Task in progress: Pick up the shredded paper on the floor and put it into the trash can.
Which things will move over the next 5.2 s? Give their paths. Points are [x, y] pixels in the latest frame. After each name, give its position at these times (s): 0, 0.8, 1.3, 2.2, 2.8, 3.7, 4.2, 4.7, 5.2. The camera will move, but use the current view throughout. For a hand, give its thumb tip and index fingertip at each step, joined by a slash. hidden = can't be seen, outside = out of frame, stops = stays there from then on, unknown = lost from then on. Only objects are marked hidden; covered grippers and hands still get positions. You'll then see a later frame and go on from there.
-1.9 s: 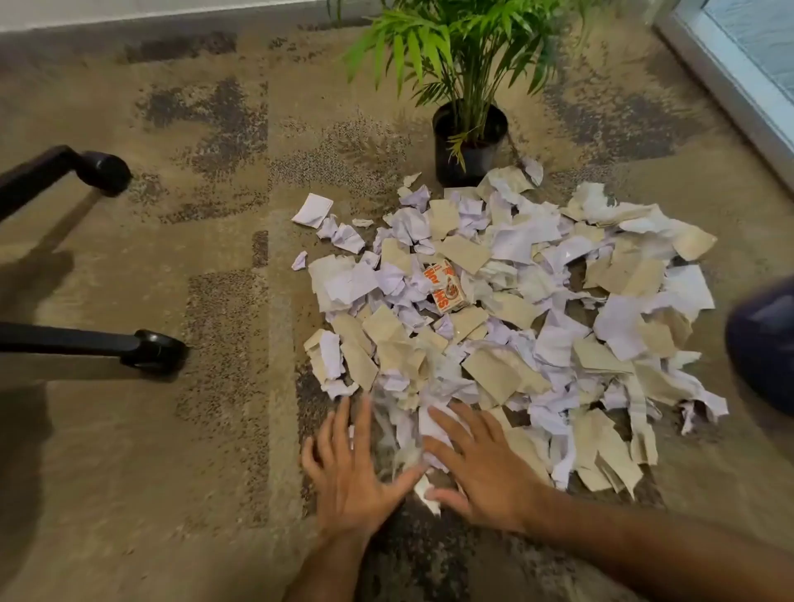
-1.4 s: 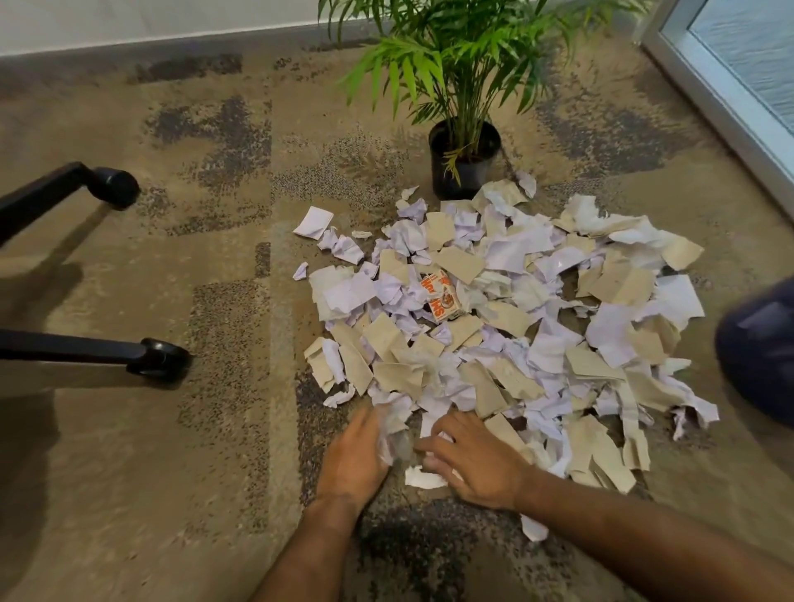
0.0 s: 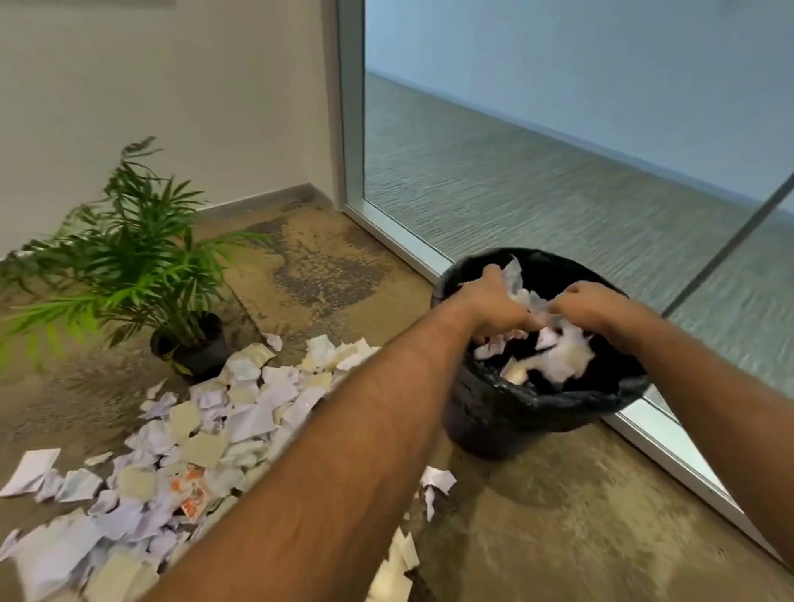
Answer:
torn white and beige paper scraps: [536, 333] [264, 485] [301, 595] [546, 284] [268, 485] [322, 559] [465, 310] [364, 460] [364, 460]
left hand: [544, 323]/[502, 281] outside/[295, 521] [250, 601]/[260, 588] [518, 265]/[494, 233] [326, 482]/[311, 415] [270, 574]/[281, 546] [395, 316]/[389, 300] [520, 297]/[499, 231] [354, 566]/[356, 450]
right hand: [542, 317]/[555, 322] outside/[320, 550] outside/[329, 589] [553, 289]/[584, 284] [354, 533]/[358, 449] [363, 569]/[366, 582] [505, 314]/[505, 298] [552, 306]/[561, 259] [394, 553]/[371, 445]

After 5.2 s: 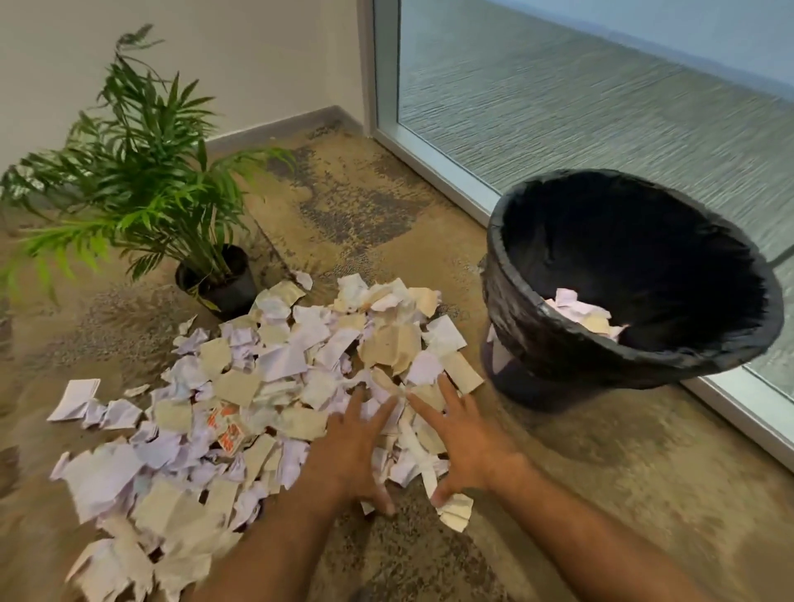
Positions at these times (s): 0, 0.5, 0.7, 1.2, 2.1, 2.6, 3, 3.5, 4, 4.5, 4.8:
torn white and beige paper scraps: [279, 410] [393, 441] [386, 406] [594, 140] [276, 403] [405, 432] [400, 442] [416, 297] [617, 257] [267, 410] [267, 410]
left hand: [393, 512]/[393, 396] [376, 452]/[372, 423] [357, 422]/[357, 393] [511, 149]/[498, 114] [379, 501]/[412, 387] [386, 479]/[404, 391] [385, 457]/[391, 428] [396, 314]/[388, 290] [644, 245]/[597, 172] [331, 274]/[322, 246] [223, 563]/[216, 436]
right hand: [434, 502]/[410, 392] [428, 450]/[420, 429] [436, 421]/[428, 402] [637, 198]/[655, 169] [445, 527]/[425, 400] [428, 455]/[413, 391] [419, 438]/[421, 422] [454, 289]/[440, 265] [639, 266]/[652, 211] [345, 304]/[336, 252] [332, 528]/[261, 451]

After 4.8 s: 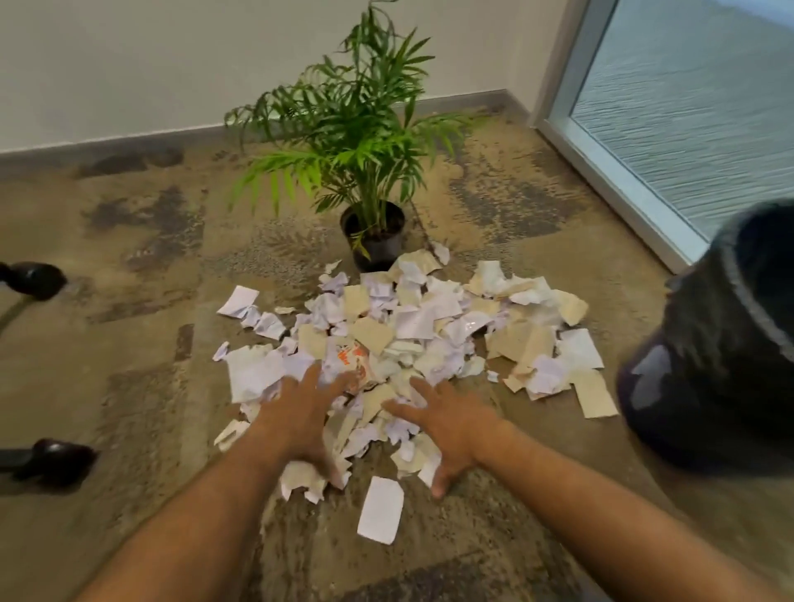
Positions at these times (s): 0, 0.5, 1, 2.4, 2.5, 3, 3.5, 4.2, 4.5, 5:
torn white and beige paper scraps: [403, 354] [370, 446] [509, 255] [395, 346] [395, 346] [312, 447] [343, 414] outside [428, 302] [428, 302]
left hand: [340, 482]/[350, 370] [334, 459]/[346, 429] [471, 275]/[483, 231] [290, 517]/[285, 383] [286, 536]/[288, 398] [269, 467]/[287, 427] [293, 427]/[302, 417] outside outside [359, 262]/[351, 251]
right hand: [437, 493]/[387, 398] [427, 438]/[419, 431] [555, 279]/[561, 269] [397, 542]/[339, 428] [390, 541]/[330, 437] [379, 457]/[352, 433] [395, 417]/[388, 402] outside outside [435, 288]/[433, 261]

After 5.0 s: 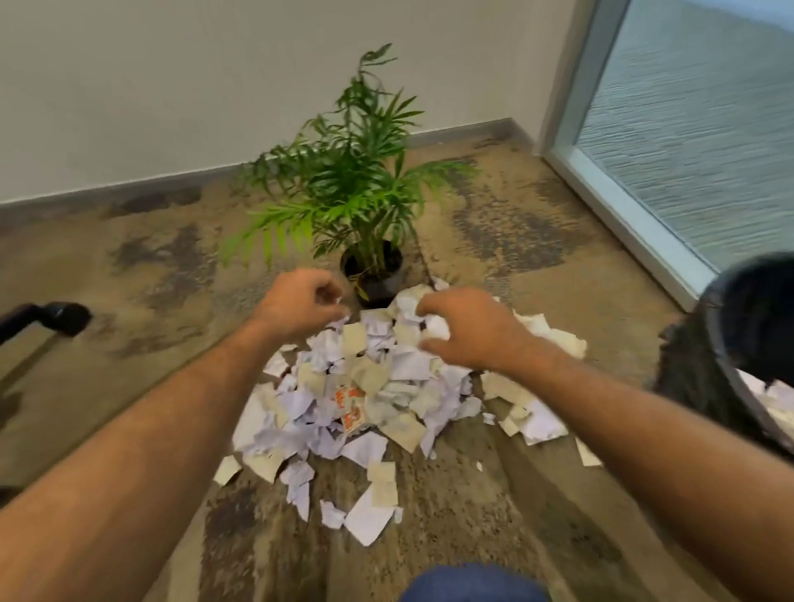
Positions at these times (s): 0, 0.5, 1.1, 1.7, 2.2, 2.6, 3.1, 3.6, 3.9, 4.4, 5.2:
torn white and beige paper scraps: [378, 391] [262, 420] [273, 422] [351, 264] outside [376, 344] [376, 344] [376, 344] [342, 410] [369, 335] outside
small orange and white box: [351, 407] [351, 407] [351, 407] [351, 407] [351, 407] [351, 407] [351, 407] [351, 407] [337, 436] [377, 309] outside
left hand: [348, 313]/[341, 301] [277, 487]/[244, 382] [256, 439]/[253, 420] [318, 275]/[317, 252] outside outside [322, 440]/[341, 346] [306, 451]/[364, 405] [311, 440]/[354, 413] [364, 332]/[375, 292] outside
right hand: [418, 342]/[419, 312] [308, 453]/[277, 383] [315, 415]/[303, 406] [381, 251]/[370, 237] outside outside [414, 432]/[369, 363] [421, 447]/[377, 418] [412, 438]/[392, 428] [434, 357]/[413, 350] outside

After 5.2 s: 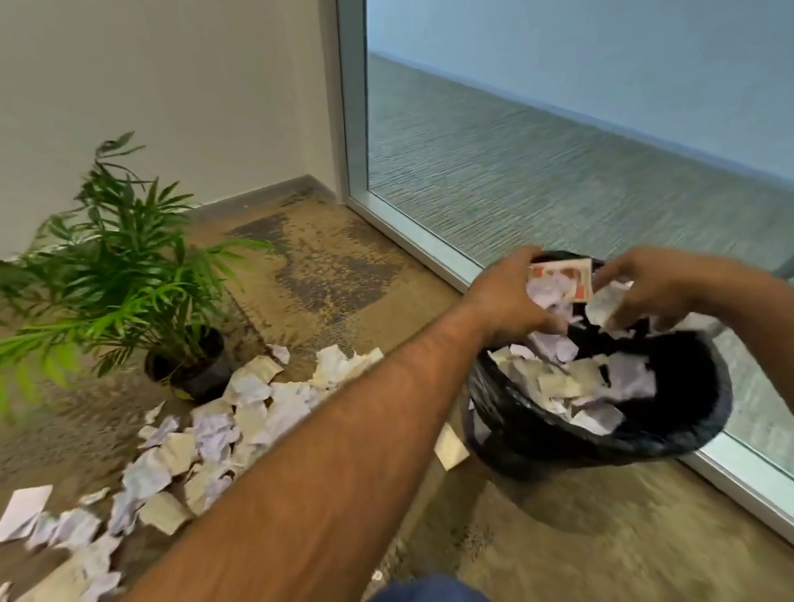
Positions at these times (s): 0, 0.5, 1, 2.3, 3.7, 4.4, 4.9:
torn white and beige paper scraps: [577, 304] [310, 432] [310, 432] [506, 246] [257, 443] [238, 578] [314, 518]
small orange and white box: [562, 279] [496, 357] [496, 357] [496, 357] hidden hidden hidden
left hand: [562, 329]/[542, 256] [369, 321]/[361, 294] [309, 508]/[324, 415] [479, 264]/[468, 236] outside [197, 582]/[189, 594] [302, 575]/[278, 544]
right hand: [613, 334]/[588, 294] [434, 300]/[427, 269] [396, 496]/[357, 402] [529, 286]/[534, 254] outside/[261, 563] [261, 573]/[242, 566] [314, 495]/[340, 471]

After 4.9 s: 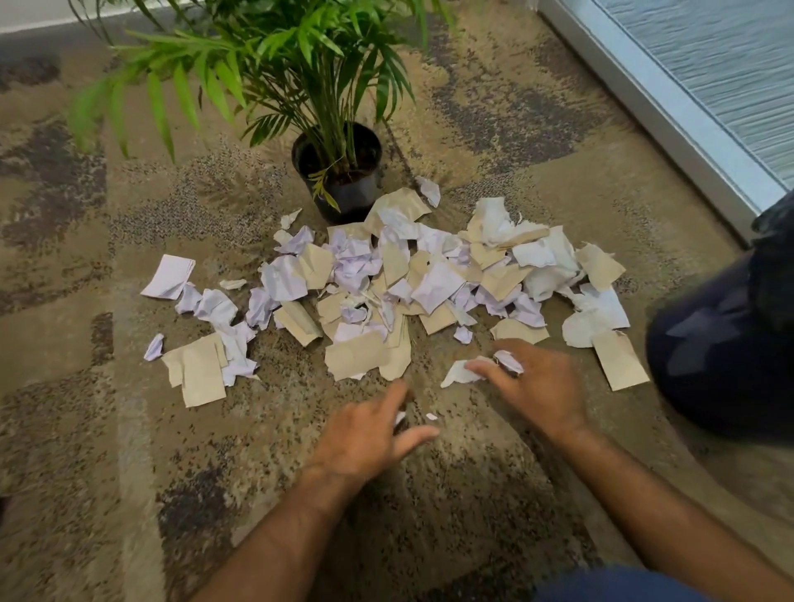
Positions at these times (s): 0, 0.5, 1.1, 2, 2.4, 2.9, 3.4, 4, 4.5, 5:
torn white and beige paper scraps: [459, 385] [426, 354] [496, 267] outside [411, 287] [411, 287] [292, 343] [296, 324] [413, 176] outside
left hand: [440, 435]/[410, 394] [402, 355]/[361, 325] [449, 284]/[443, 281] outside outside/[782, 39] [94, 291]/[91, 202] [202, 405]/[219, 283] [213, 344]/[205, 334] [383, 153]/[360, 138] outside
right hand: [470, 363]/[490, 346] [481, 370]/[486, 360] [555, 261]/[560, 279] outside outside [245, 282]/[243, 218] [306, 344]/[228, 294] [293, 281]/[271, 276] [438, 95]/[426, 63] outside

